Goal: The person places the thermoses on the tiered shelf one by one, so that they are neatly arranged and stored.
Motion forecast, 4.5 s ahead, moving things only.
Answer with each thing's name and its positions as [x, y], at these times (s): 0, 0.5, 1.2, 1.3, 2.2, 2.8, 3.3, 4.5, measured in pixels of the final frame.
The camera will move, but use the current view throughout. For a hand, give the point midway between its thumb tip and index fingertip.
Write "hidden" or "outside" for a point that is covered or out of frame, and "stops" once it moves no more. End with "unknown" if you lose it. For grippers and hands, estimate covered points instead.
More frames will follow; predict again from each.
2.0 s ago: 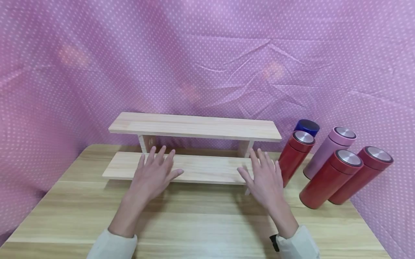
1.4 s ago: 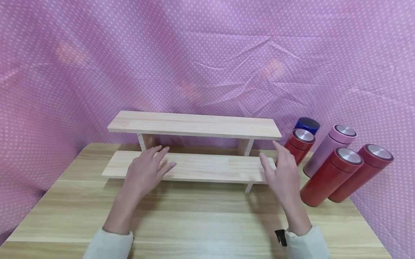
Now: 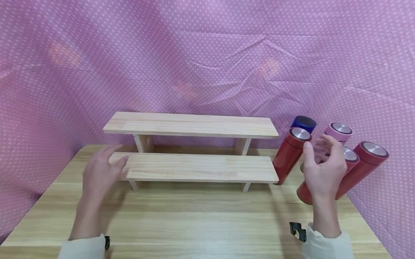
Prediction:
left hand: [122, 150] [113, 151] [112, 157] [111, 158] [108, 159] [109, 162] stops
right hand: [312, 138] [350, 136] [363, 145] [362, 147] [342, 160] [325, 169] [317, 175] [318, 177]

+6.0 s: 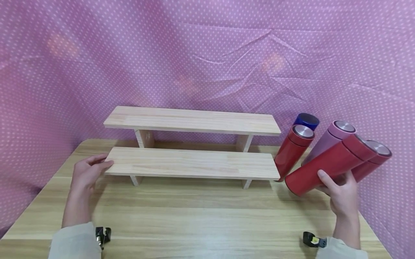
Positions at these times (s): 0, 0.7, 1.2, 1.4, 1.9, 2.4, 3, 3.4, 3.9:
red thermos: [331, 165] [329, 156] [325, 149] [323, 148] [312, 146] [301, 144] [285, 142] [273, 138] [261, 133]
right hand: [321, 166] [320, 157] [315, 149] [313, 148] [304, 146] [292, 145] [276, 144] [265, 140] [255, 134]

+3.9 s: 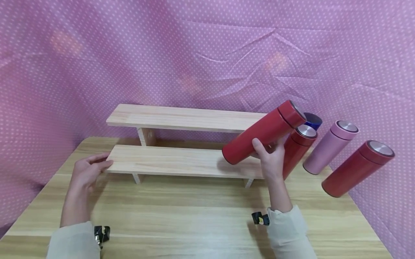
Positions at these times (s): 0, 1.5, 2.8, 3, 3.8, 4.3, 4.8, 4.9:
red thermos: [264, 132] [247, 115] [222, 80] [219, 81] [200, 82] [196, 82] stops
right hand: [258, 134] [241, 116] [214, 83] [212, 83] [194, 83] [191, 83] [189, 85] [188, 85]

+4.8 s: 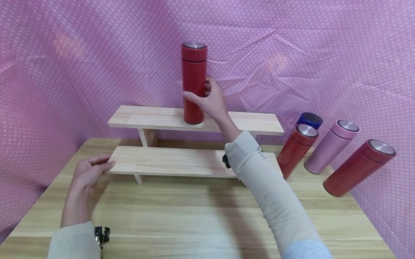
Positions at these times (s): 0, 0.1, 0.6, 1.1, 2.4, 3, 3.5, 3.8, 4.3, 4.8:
right hand: [190, 86] [190, 86] [191, 88] [197, 94] [241, 97] [257, 103] [272, 106] [287, 105] [309, 108] [322, 122]

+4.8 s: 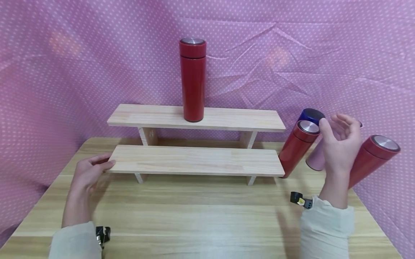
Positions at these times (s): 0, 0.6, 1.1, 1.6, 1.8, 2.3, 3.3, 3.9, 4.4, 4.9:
red thermos: [297, 148] [297, 148] [297, 148] [297, 148] [297, 148] [297, 148] [294, 144] [302, 140] [309, 130] [310, 120]
right hand: [324, 118] [324, 139] [309, 149] [299, 154] [295, 156] [289, 157] [288, 153] [298, 149] [304, 139] [304, 125]

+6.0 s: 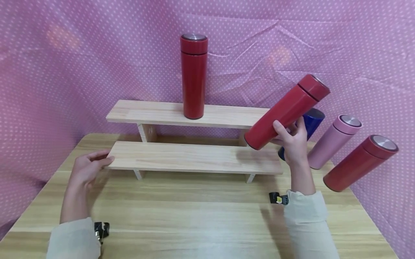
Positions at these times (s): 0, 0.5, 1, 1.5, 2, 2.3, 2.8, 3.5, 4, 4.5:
red thermos: [287, 112] [279, 109] [276, 107] [273, 98] [263, 92] [259, 89] [249, 85] [238, 79] [232, 78] [231, 79]
right hand: [278, 117] [269, 115] [266, 112] [262, 105] [253, 101] [248, 97] [241, 92] [232, 86] [227, 85] [225, 85]

